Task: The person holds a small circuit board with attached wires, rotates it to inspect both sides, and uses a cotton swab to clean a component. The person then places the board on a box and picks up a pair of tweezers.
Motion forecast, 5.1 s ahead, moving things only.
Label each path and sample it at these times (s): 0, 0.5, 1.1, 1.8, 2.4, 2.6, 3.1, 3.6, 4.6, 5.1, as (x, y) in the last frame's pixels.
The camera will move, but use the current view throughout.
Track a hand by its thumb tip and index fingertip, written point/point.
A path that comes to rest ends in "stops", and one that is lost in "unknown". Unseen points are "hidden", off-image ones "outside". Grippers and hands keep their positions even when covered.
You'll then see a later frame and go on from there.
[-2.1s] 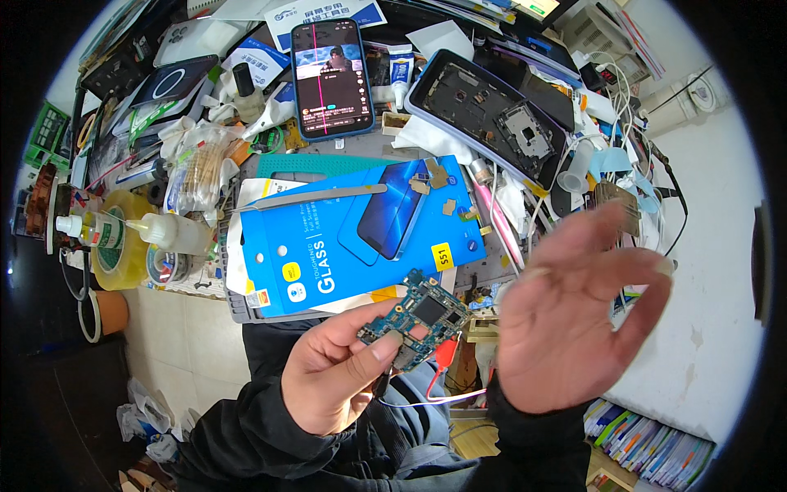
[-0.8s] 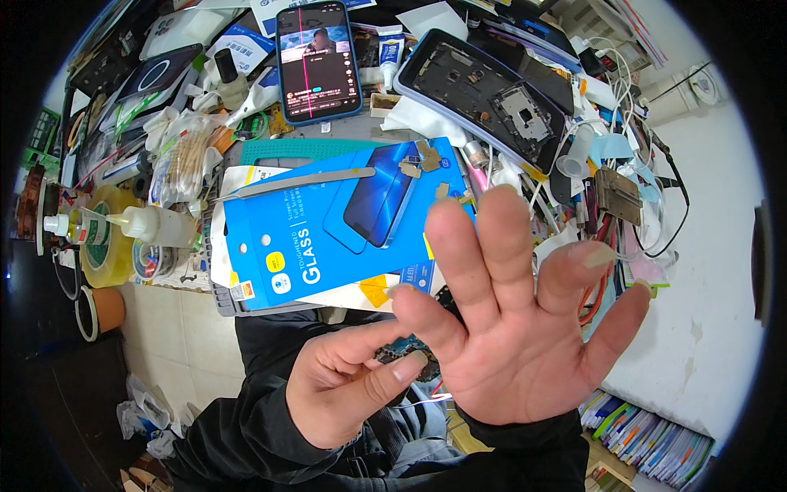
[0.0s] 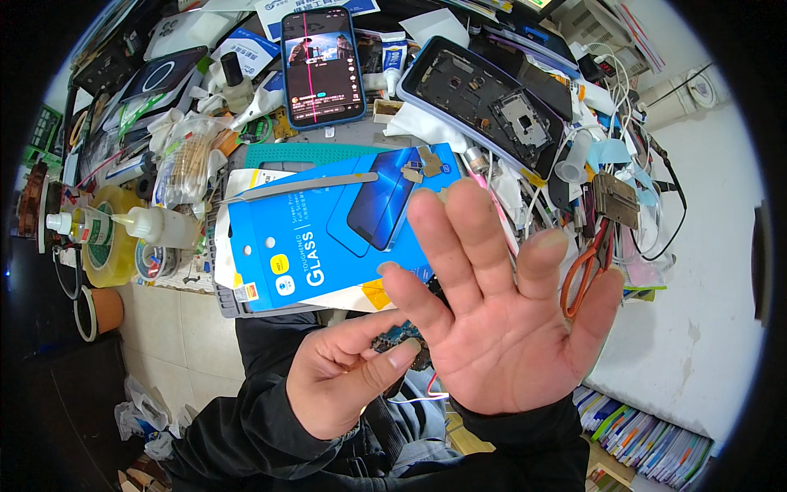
small blue circuit board with attached wires: (403, 341) hidden hidden hidden hidden hidden hidden hidden (409, 347) (381, 345)
left hand: (403, 356)/(416, 305) (409, 380)/(432, 359) (407, 379)/(430, 363) (407, 378)/(420, 349) (412, 384)/(428, 366) (409, 385)/(429, 365) (409, 386)/(429, 360) (397, 388)/(410, 352) (406, 370)/(415, 316) (385, 364)/(382, 301)
right hand: (620, 278)/(551, 216) (594, 257)/(422, 174) unknown

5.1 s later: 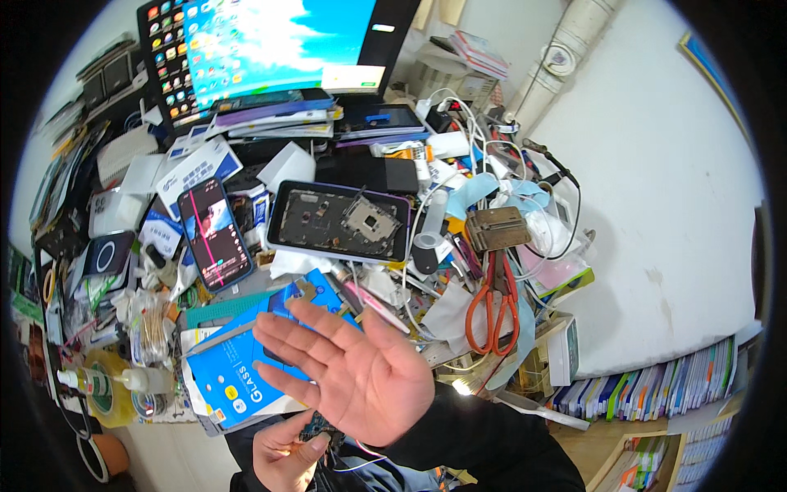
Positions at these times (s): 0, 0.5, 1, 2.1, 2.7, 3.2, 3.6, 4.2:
small blue circuit board with attached wires: (320, 429) (319, 426) (328, 404) (324, 415) (327, 417) (327, 418) (330, 439) (292, 476)
left hand: (325, 442)/(311, 399) (326, 440)/(323, 397) (315, 432)/(307, 387) (313, 440)/(306, 403) (315, 441)/(313, 413) (314, 442)/(313, 416) (342, 460)/(276, 408) (331, 451)/(283, 414)
right hand: (371, 309)/(290, 302) (373, 310)/(299, 305) (498, 304)/(409, 271) (325, 415)/(299, 404) (325, 424)/(297, 409) (325, 420)/(301, 409) (316, 451)/(293, 426) (286, 455)/(265, 441)

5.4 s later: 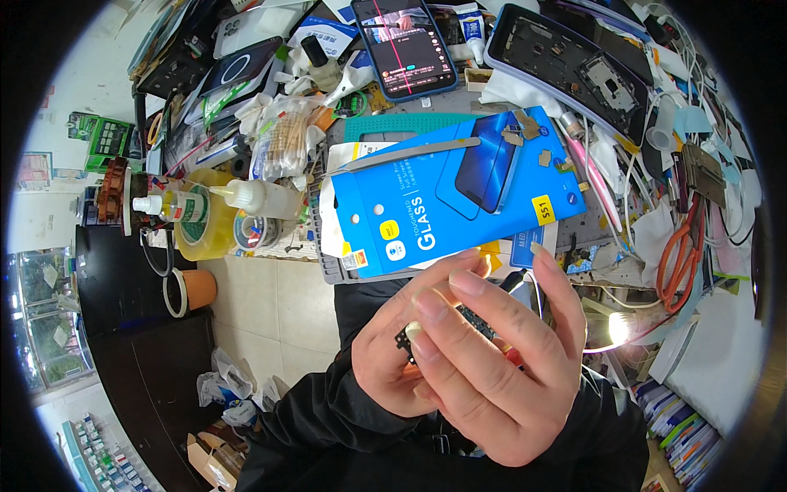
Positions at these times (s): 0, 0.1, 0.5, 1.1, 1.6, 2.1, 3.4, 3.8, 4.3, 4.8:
small blue circuit board with attached wires: (465, 325) (468, 323) (447, 355) hidden hidden (444, 360) (438, 329) (448, 328) (461, 327) (462, 327)
left hand: (478, 355)/(466, 277) (482, 351)/(468, 270) (488, 373)/(470, 283) (499, 364)/(500, 305) (484, 365)/(481, 315) (484, 355)/(472, 285) (501, 366)/(512, 283) (511, 367)/(532, 284) (500, 391)/(531, 308) (495, 402)/(532, 316)
right hand: (429, 365)/(429, 341) (427, 372)/(429, 337) (456, 417)/(454, 326) (652, 316)/(552, 183) (633, 283)/(537, 168) (651, 286)/(570, 188) (597, 163)/(572, 320) (546, 252)/(402, 422) (526, 385)/(414, 441) (551, 396)/(404, 436)

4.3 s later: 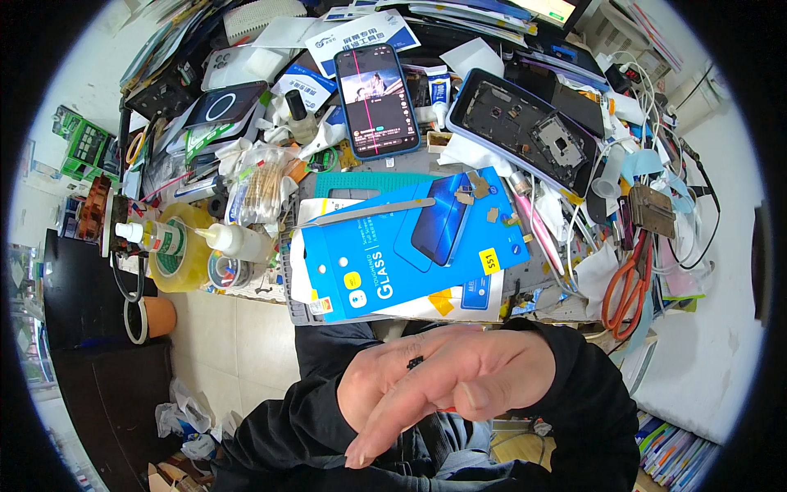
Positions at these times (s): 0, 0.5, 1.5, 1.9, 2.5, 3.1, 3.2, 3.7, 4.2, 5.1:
small blue circuit board with attached wires: (416, 363) (416, 363) hidden hidden hidden hidden hidden hidden hidden (406, 376)
left hand: (454, 417)/(477, 346) (450, 426)/(479, 352) outside/(362, 424) outside/(382, 415) (400, 484)/(474, 372) (448, 435)/(489, 350) (450, 431)/(488, 351) (449, 420)/(473, 357) (434, 406)/(448, 354) (426, 391)/(433, 344)
right hand: (466, 400)/(382, 454) (487, 408)/(373, 449) (464, 467)/(361, 474) (462, 463)/(361, 473) (455, 398)/(361, 440) (467, 374)/(353, 420) (466, 370)/(351, 420) (469, 309)/(328, 414) (524, 260)/(348, 422) (528, 205)/(330, 299)

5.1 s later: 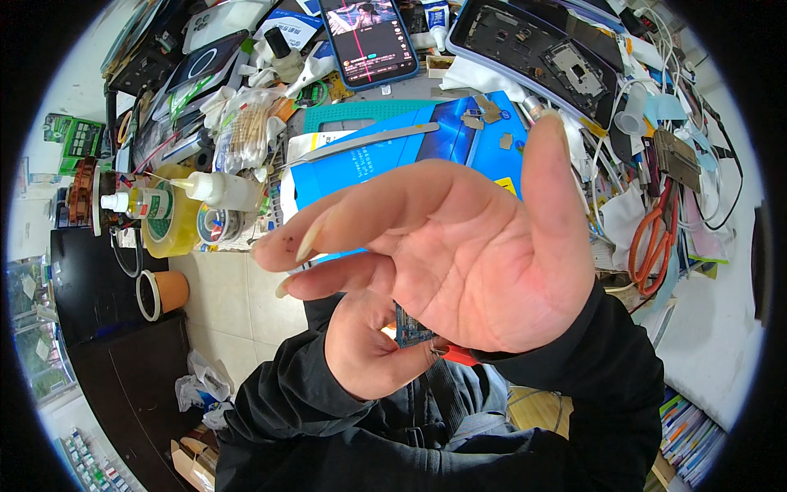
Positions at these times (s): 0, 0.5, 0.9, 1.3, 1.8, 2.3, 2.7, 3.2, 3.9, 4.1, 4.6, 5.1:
small blue circuit board with attached wires: (413, 328) (411, 330) (396, 310) (379, 331) hidden hidden hidden hidden hidden hidden hidden hidden
left hand: (437, 346)/(443, 290) (432, 347)/(441, 281) (430, 351)/(432, 248) (412, 394)/(432, 275) outside outside outside outside/(510, 489) outside outside outside outside
right hand: (551, 109)/(296, 227) (533, 104)/(280, 247) (569, 223)/(514, 193) (496, 352)/(484, 323) (525, 486)/(521, 449) (527, 491)/(521, 455) outside/(513, 439) (530, 487)/(516, 437) outside/(513, 446) outside/(512, 464) outside/(517, 474) (520, 489)/(518, 441)

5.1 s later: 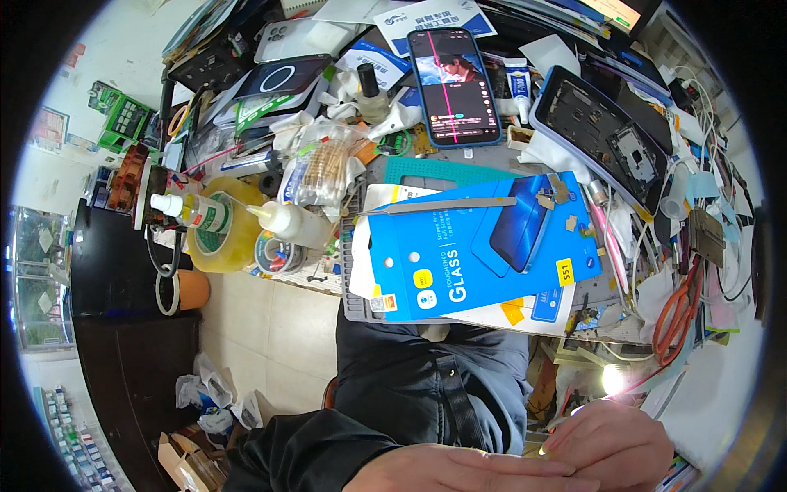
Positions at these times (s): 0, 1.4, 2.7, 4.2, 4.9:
small blue circuit board with attached wires: hidden (519, 395) hidden (526, 483) hidden
left hand: outside (519, 407)/(533, 309) outside outside outside
right hand: outside/(558, 486) (532, 461)/(568, 397) outside outside outside

